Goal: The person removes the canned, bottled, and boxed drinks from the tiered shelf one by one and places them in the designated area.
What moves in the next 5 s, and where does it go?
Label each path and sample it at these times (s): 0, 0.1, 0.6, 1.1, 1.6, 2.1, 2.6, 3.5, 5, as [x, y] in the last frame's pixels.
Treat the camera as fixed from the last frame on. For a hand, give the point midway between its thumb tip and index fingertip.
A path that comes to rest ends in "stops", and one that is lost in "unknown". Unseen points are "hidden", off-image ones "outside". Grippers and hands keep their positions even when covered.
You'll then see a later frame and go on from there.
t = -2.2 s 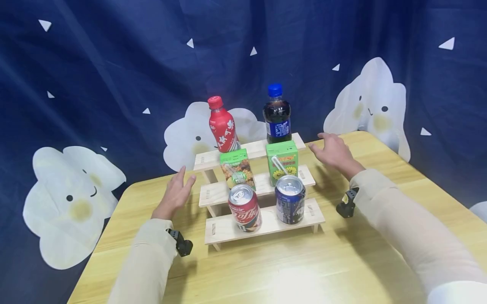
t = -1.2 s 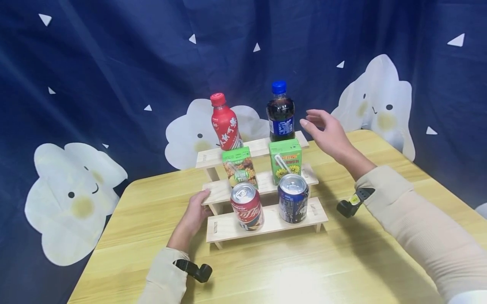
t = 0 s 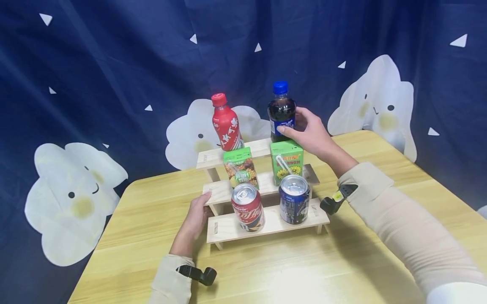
dark cola bottle with blue cap: [282, 115] [282, 115] [284, 114] [293, 114] [299, 113] [308, 112] [319, 110] [328, 131] [330, 153]
right hand: [285, 117] [284, 118] [286, 118] [294, 118] [300, 117] [308, 115] [319, 113] [328, 135] [332, 155]

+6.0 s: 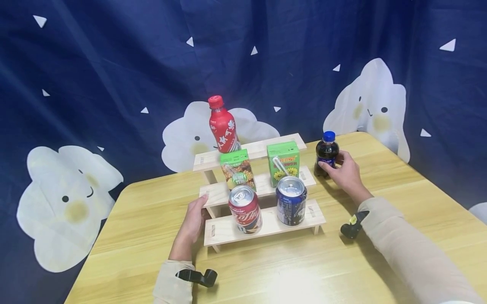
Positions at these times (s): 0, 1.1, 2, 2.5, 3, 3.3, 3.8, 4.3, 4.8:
right hand: [329, 157] [335, 141] [308, 119] [276, 114] [250, 113] [237, 111] [223, 118] [220, 123] [222, 122]

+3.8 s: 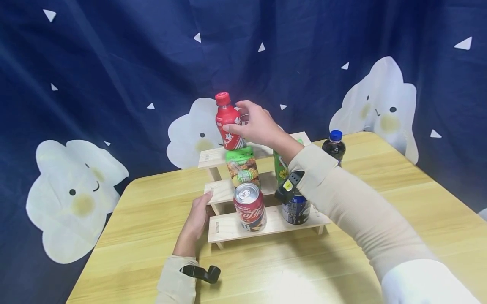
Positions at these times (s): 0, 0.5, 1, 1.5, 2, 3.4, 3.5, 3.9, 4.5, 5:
red drink bottle with white lettering: [229, 122] [229, 122] [230, 121] [237, 120] [245, 120] [269, 116] [271, 116] [279, 114] [290, 111] [306, 108]
right hand: [229, 115] [227, 120] [228, 120] [234, 117] [242, 116] [267, 111] [270, 110] [277, 110] [289, 107] [304, 103]

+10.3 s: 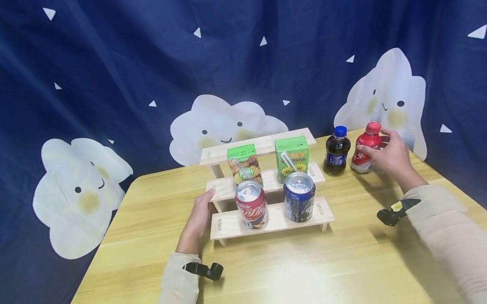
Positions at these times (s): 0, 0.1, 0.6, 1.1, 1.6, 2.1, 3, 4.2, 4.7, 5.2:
green drink carton with yellow flowers and straw: [292, 157] [292, 157] [292, 157] [292, 157] [292, 157] [292, 157] [293, 158] [305, 158] [312, 158] [327, 154]
right hand: [372, 135] [374, 133] [379, 121] [352, 126] [326, 139] [309, 148] [298, 153] [312, 155] [320, 153] [334, 150]

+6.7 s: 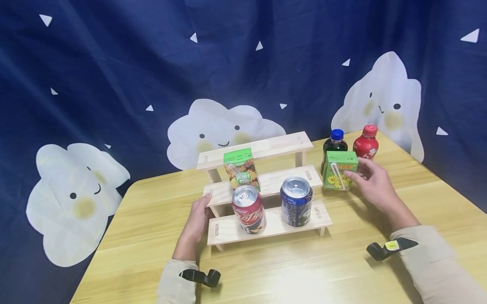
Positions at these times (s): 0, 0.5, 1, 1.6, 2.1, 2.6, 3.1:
right hand: [348, 165] [347, 168] [347, 169] [348, 169] [350, 164] [351, 155] [312, 146]

